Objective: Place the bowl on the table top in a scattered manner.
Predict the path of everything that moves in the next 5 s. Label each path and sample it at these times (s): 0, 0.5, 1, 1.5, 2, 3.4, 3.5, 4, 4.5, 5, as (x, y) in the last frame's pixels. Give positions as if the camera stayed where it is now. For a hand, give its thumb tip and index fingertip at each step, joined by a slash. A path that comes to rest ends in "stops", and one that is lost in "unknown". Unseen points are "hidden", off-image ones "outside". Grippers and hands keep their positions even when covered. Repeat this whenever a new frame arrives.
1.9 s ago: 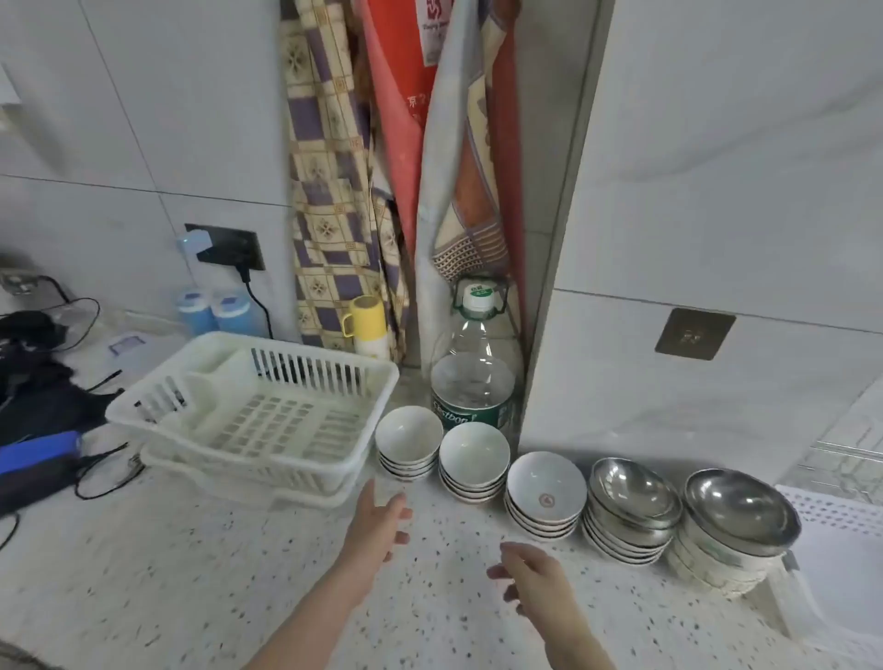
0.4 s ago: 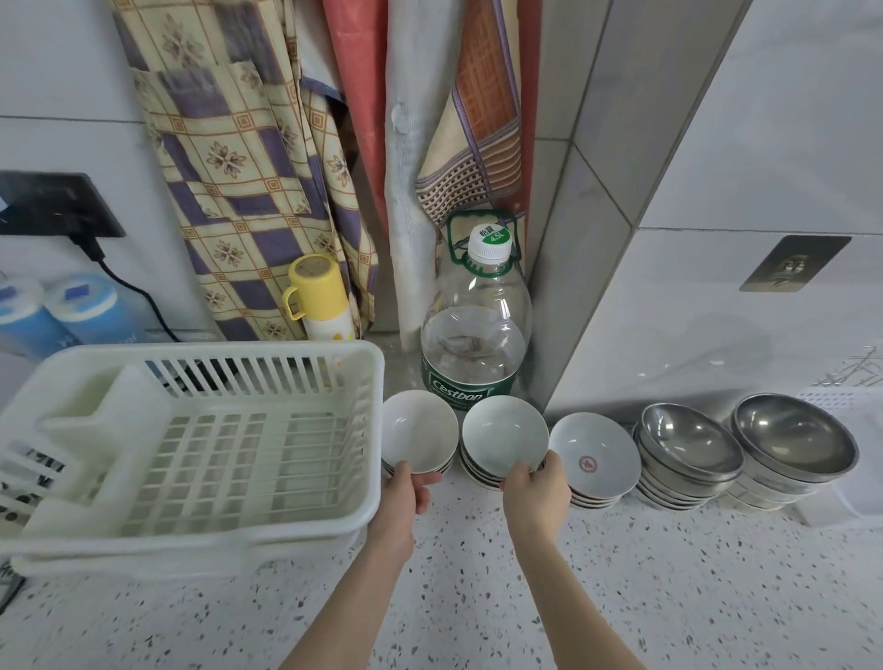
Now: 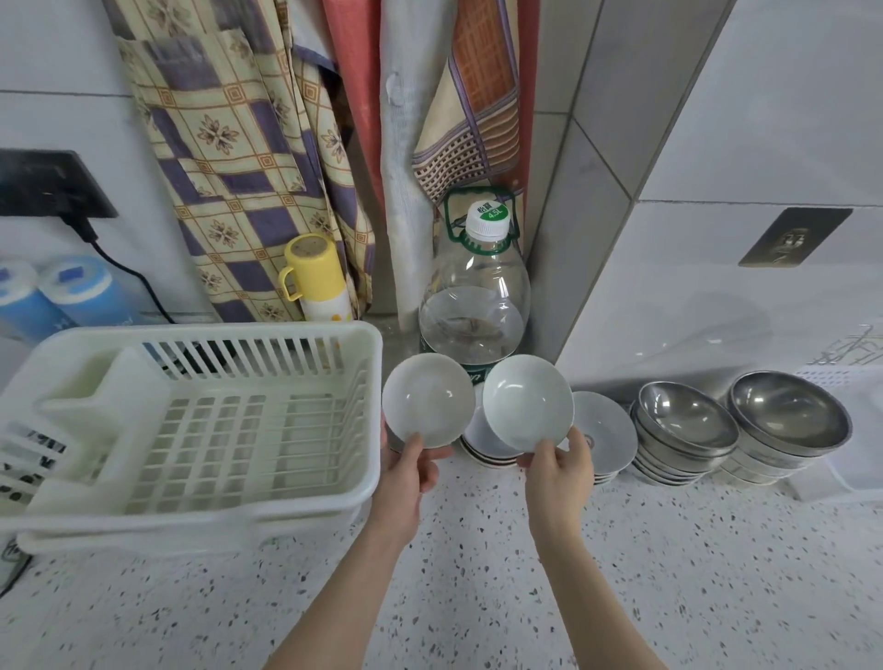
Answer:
cream ceramic bowl: (428, 401) (454, 489) (416, 530) (416, 520) (415, 518) (431, 517) stops
off-white ceramic bowl: (527, 402) (586, 493) (523, 530) (511, 518) stops
white ceramic bowl: (480, 431) (480, 431) (480, 431) (480, 431) (480, 431) (480, 431) (480, 431) (500, 415) (499, 418) (512, 427)
left hand: (419, 433)/(405, 400) (442, 527)/(412, 477) (401, 567)/(378, 519) (399, 551)/(379, 508) (402, 548)/(381, 504) (411, 480)/(393, 465) (417, 453)/(403, 448) (408, 446)/(405, 434) (408, 452)/(416, 449) (414, 449)/(436, 452)
right hand: (548, 449)/(543, 422) (600, 550)/(601, 508) (552, 567)/(557, 530) (539, 554)/(542, 521) (535, 552)/(545, 523) (538, 472)/(528, 475) (523, 456)/(519, 471) (515, 454)/(509, 457) (513, 450)/(513, 450) (533, 466)/(529, 443)

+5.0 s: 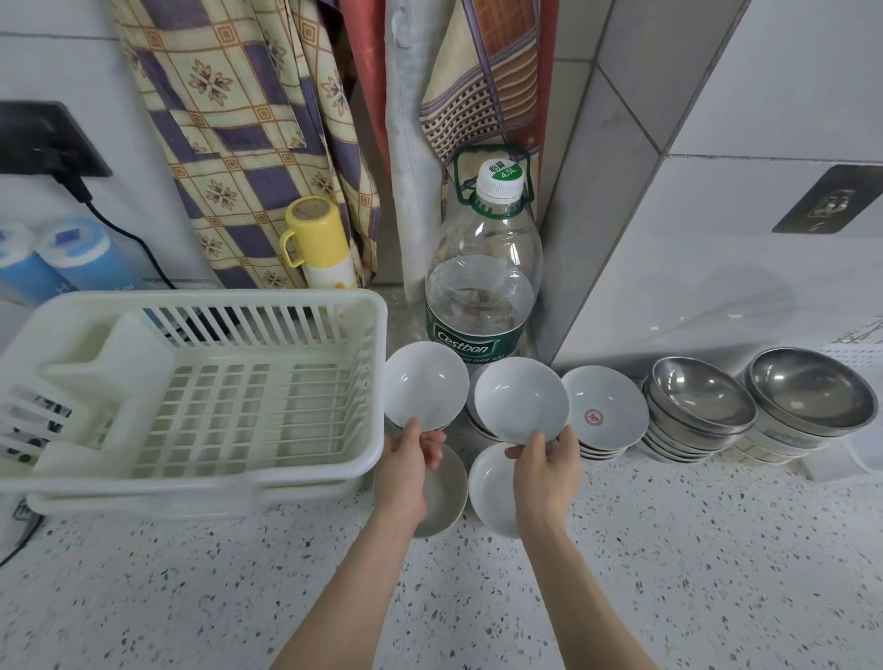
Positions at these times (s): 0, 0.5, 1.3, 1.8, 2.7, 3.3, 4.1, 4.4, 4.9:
white ceramic bowl: (425, 385) (455, 433) (309, 631) (193, 570) (205, 546) stops
white ceramic bowl: (520, 399) (585, 447) (501, 596) (327, 570) (316, 550) (327, 546) (319, 547) stops
left hand: (418, 420)/(440, 424) (441, 473)/(415, 422) outside/(255, 636) (184, 621)/(155, 565) (187, 587)/(167, 536) (200, 583)/(169, 540) (261, 592)/(263, 593) (436, 467)/(424, 449) (414, 411)/(405, 405)
right hand: (540, 440)/(536, 417) (599, 501)/(601, 469) (537, 651)/(526, 603) (362, 612)/(360, 562) (339, 594)/(357, 544) (350, 589)/(366, 546) (463, 528)/(449, 546) (547, 459)/(535, 474) (527, 416)/(518, 441)

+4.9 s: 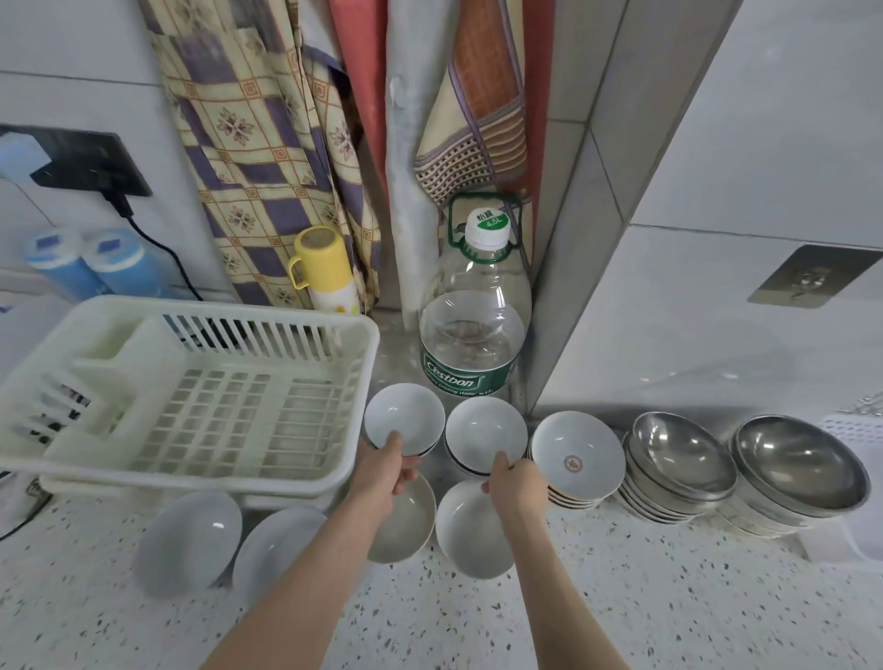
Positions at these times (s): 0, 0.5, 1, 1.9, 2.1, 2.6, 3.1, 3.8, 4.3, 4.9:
white ceramic bowl: (404, 417) (404, 417) (405, 412) (396, 578) (373, 625) (369, 636) (371, 635) (366, 624) (362, 632) (356, 627)
white ceramic bowl: (486, 432) (486, 434) (491, 431) (519, 565) (494, 620) (480, 657) (480, 648) stops
left hand: (394, 436)/(387, 430) (389, 451)/(383, 411) (394, 452)/(381, 415) (372, 627)/(358, 545) outside/(338, 593) outside/(327, 605) outside/(332, 603) outside/(328, 614) (345, 668)/(331, 623) outside
right hand: (505, 455)/(495, 478) (503, 472)/(489, 474) (511, 467)/(495, 471) (548, 621)/(523, 622) outside outside outside outside/(497, 660) outside outside

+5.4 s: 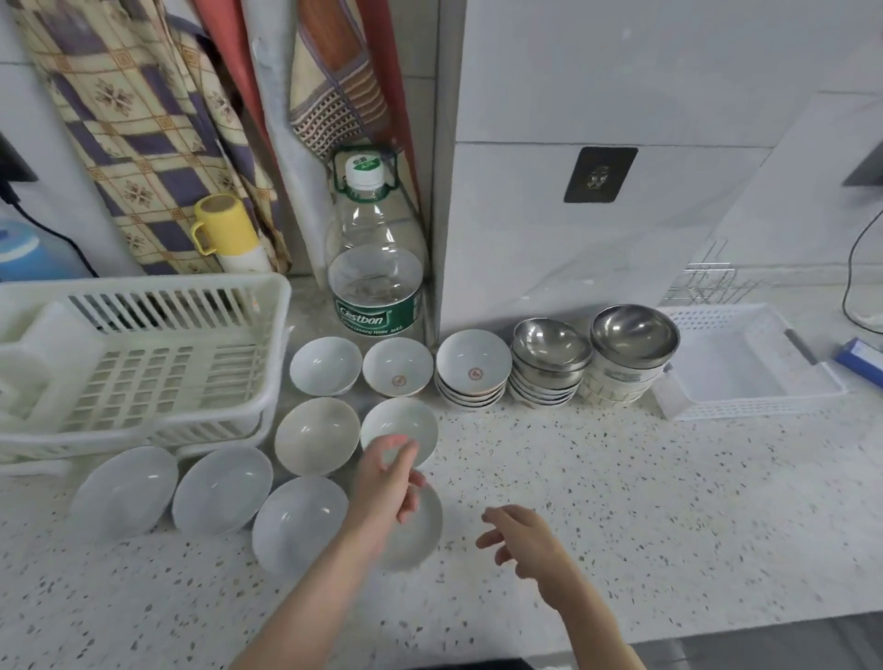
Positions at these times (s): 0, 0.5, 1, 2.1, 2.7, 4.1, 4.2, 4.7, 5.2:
white bowl with red emblem: (473, 361) (472, 362) (472, 363) (371, 404) (390, 441) (393, 486) (398, 489) (411, 492) (495, 533)
white ceramic bowl: hidden hidden hidden (474, 367) (500, 410) (482, 447) stops
left hand: (413, 441)/(409, 437) (448, 375)/(434, 355) (443, 374)/(441, 344) (347, 440)/(339, 395) (371, 474)/(362, 441) (380, 523)/(370, 488) (384, 525)/(369, 488) (394, 527)/(379, 485) (457, 539)/(460, 499)
right hand: (487, 510)/(480, 521) (519, 429)/(512, 434) (510, 409)/(501, 410) (489, 393)/(499, 374) (529, 442)/(530, 403) (508, 471)/(515, 442) (508, 470)/(518, 443) (503, 462)/(512, 449) (535, 533)/(522, 532)

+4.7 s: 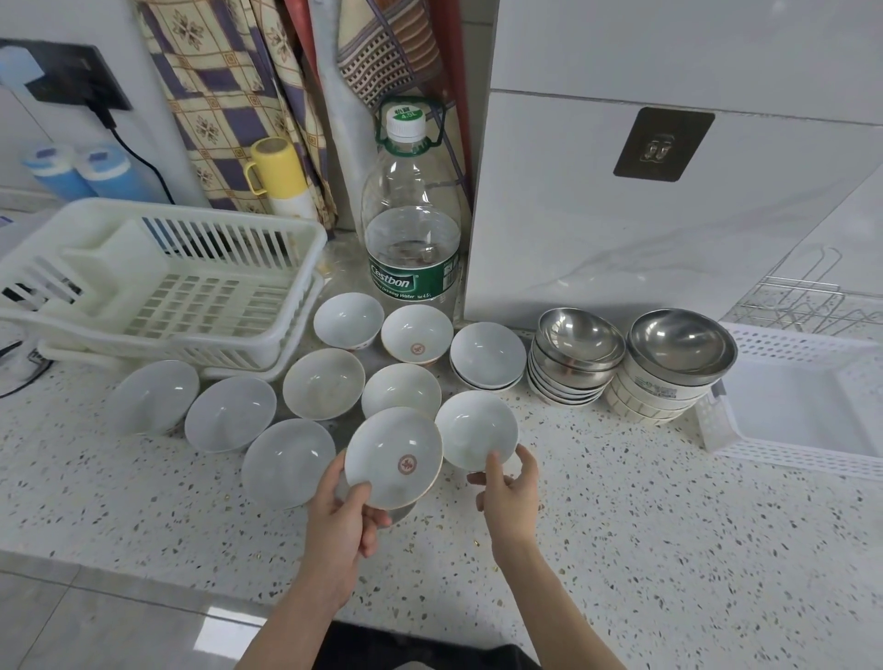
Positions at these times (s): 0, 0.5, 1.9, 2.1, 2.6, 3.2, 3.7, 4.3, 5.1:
white bowl with red emblem: (395, 457) (468, 520) stops
white ceramic bowl: (487, 354) (487, 354) (487, 354) (487, 354) (487, 354) (489, 354) (489, 350) (473, 325) (425, 483)
stainless steel bowl: (579, 338) (579, 338) (579, 338) (579, 338) (579, 338) (579, 338) (580, 336) (595, 309) (602, 544)
left hand: (367, 486)/(363, 443) (425, 515)/(436, 475) (461, 573)/(430, 472) (459, 571)/(428, 473) (464, 387)/(446, 368) (458, 358)/(460, 344) (451, 350)/(467, 328) (433, 344)/(438, 310) (386, 503)/(391, 458)
right hand: (496, 451)/(512, 441) (506, 530)/(493, 526) (498, 542)/(488, 524) (499, 521)/(495, 542) (569, 429)/(561, 423) (595, 348)/(592, 341) (578, 352)/(575, 368) (606, 345)/(597, 349) (620, 594)/(605, 601)

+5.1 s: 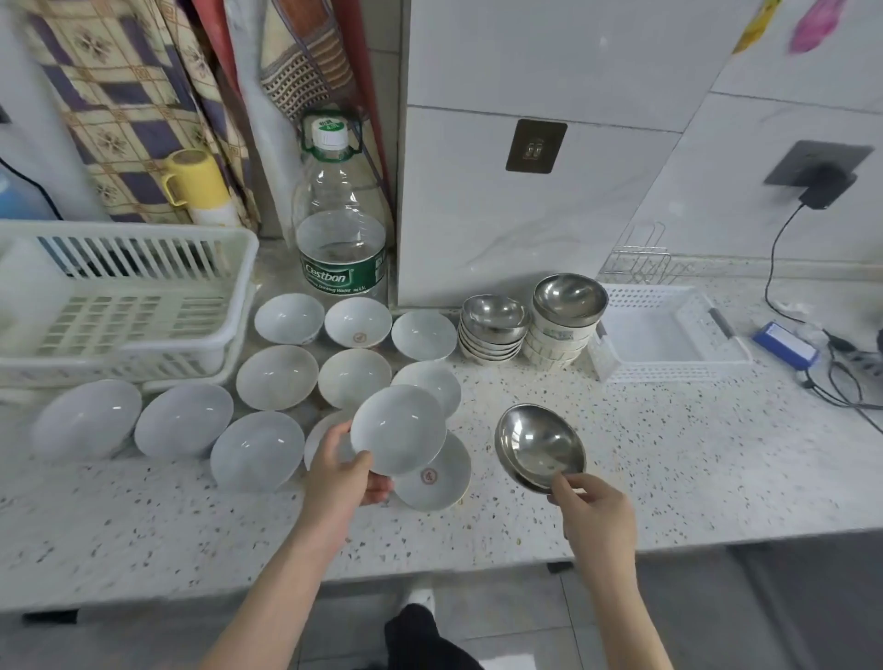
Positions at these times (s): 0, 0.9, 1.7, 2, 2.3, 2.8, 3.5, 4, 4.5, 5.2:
white ceramic bowl: (397, 430) (437, 405) (496, 447) (524, 475) (529, 472) (520, 471) (512, 467) stops
stainless steel bowl: (539, 446) (506, 401) (497, 395) stops
stainless steel bowl: (494, 318) (494, 318) (494, 318) (494, 318) (494, 318) (494, 318) (494, 318) (494, 318) (495, 318) (426, 337)
left hand: (364, 458)/(361, 420) (409, 434)/(403, 400) (456, 468)/(458, 427) (487, 490)/(493, 450) (525, 483)/(488, 440) (533, 510)/(488, 437) (523, 503)/(478, 441) (508, 446)/(459, 414) (487, 317)/(467, 322) (418, 351)/(413, 346)
right hand: (557, 476)/(548, 484) (525, 424)/(521, 432) (546, 435)/(528, 443) (560, 480)/(553, 491) (567, 480)/(568, 493) (552, 475)/(553, 487) (543, 467)/(535, 471) (545, 447)/(542, 444) (563, 403)/(563, 385) (511, 338)/(510, 353)

